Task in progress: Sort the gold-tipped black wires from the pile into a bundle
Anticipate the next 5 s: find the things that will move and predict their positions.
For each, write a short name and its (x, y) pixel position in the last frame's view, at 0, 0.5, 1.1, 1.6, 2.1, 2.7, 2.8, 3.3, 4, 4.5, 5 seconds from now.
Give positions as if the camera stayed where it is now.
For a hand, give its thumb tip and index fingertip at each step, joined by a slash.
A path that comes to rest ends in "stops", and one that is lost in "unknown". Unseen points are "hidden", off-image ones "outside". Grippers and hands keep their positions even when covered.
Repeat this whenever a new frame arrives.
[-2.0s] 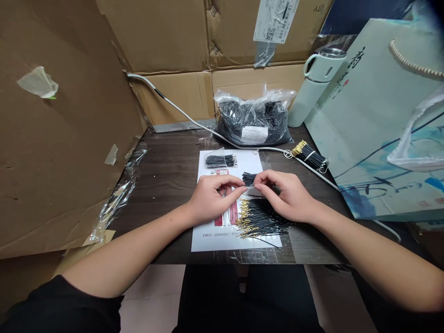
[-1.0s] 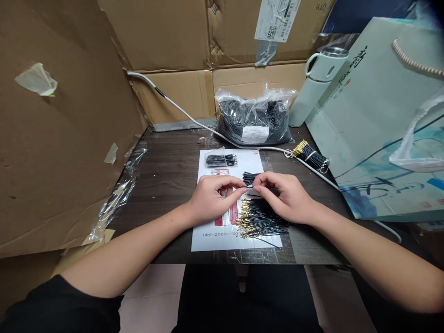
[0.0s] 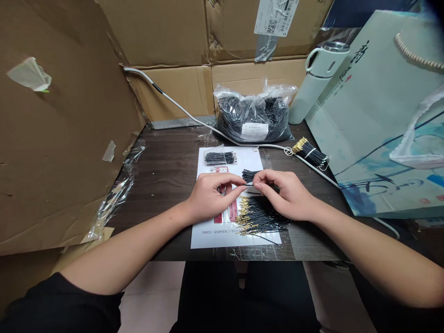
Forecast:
banded bundle of black wires: (221, 158) (221, 158) (221, 158) (221, 158) (221, 158) (221, 158) (221, 158) (221, 161) (232, 168) (238, 174) (242, 176)
small loose bunch of black wires: (252, 174) (252, 174) (252, 174) (252, 174) (252, 174) (260, 176) (260, 176) (257, 177) (262, 170) (258, 174) hidden
single thin black wire: (253, 184) (257, 176) hidden hidden hidden hidden hidden hidden hidden hidden hidden
left hand: (245, 188)/(244, 186) (240, 187)/(242, 182) (226, 193)/(227, 189) (226, 192)/(225, 191) (229, 183)/(225, 184) (224, 171)/(220, 139) (225, 171)/(219, 140) (226, 168)/(220, 151) (235, 177)/(234, 158) (240, 182)/(239, 163) (245, 186)/(244, 165)
right hand: (257, 185)/(256, 189) (262, 176)/(261, 178) (260, 172)/(259, 174) (259, 183)/(258, 169) (266, 180)/(265, 172) (263, 179)/(265, 176) (264, 178)/(266, 177) (266, 176)/(264, 179) (266, 179)/(267, 180) (260, 179)/(260, 179) (256, 177)/(256, 177)

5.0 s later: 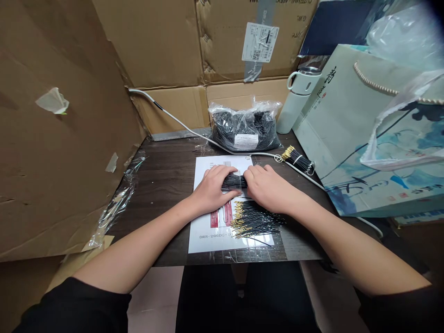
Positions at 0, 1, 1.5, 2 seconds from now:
left hand: (239, 192)/(237, 173) (237, 189)/(236, 172) (236, 185)/(230, 168) (233, 184)/(229, 168)
right hand: (250, 183)/(250, 183) (244, 183)/(236, 174) (240, 184)/(239, 160) (237, 187)/(242, 151)

